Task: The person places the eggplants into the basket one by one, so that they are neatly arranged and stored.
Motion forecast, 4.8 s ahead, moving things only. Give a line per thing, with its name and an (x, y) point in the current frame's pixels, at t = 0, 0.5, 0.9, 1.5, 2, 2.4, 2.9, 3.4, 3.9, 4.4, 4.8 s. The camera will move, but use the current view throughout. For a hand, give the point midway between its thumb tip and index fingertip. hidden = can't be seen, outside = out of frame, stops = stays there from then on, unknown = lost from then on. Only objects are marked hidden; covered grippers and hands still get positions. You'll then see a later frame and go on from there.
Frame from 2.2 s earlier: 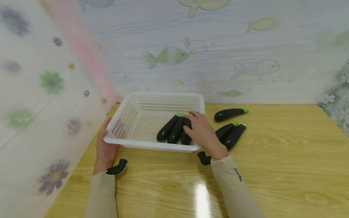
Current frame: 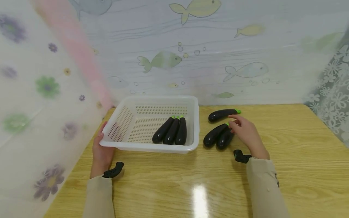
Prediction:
dark purple eggplant: (225, 138) (225, 138) (224, 136) (229, 136) (235, 129) (236, 125) (238, 123) (236, 119) (234, 116) (230, 111) (228, 111)
right hand: (227, 118) (230, 124) (226, 125) (230, 123) (235, 120) (233, 119) (234, 115) (229, 111) (230, 110) (227, 107) (225, 105)

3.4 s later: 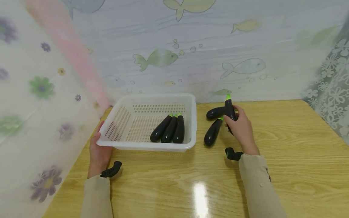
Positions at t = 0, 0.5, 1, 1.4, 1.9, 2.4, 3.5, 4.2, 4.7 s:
dark purple eggplant: (230, 115) (228, 113) (225, 109) (223, 109) (216, 111) (211, 110) (164, 105) (150, 118) (147, 124)
right hand: (227, 108) (228, 107) (224, 104) (223, 102) (217, 102) (214, 99) (159, 98) (146, 108) (147, 116)

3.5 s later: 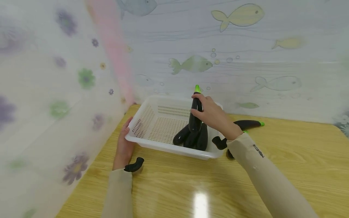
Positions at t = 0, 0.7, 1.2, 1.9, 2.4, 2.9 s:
dark purple eggplant: (196, 112) (176, 121) (172, 127) (174, 133) (161, 127) (168, 130)
right hand: (190, 104) (172, 110) (171, 118) (171, 122) (173, 115) (185, 110)

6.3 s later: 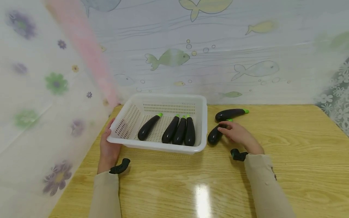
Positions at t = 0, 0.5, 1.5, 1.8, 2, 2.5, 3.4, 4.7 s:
dark purple eggplant: (217, 133) (229, 135) (230, 132) (230, 131) (229, 130) (228, 130) (227, 123) (224, 117)

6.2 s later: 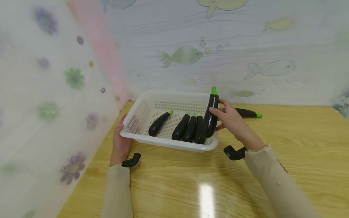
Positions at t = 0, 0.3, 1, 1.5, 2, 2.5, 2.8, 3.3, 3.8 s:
dark purple eggplant: (210, 115) (210, 114) (200, 110) (188, 109) (181, 113) (174, 119) (171, 122) (171, 125) (168, 126)
right hand: (211, 103) (209, 103) (197, 100) (187, 97) (181, 102) (175, 109) (172, 110) (172, 114) (173, 109)

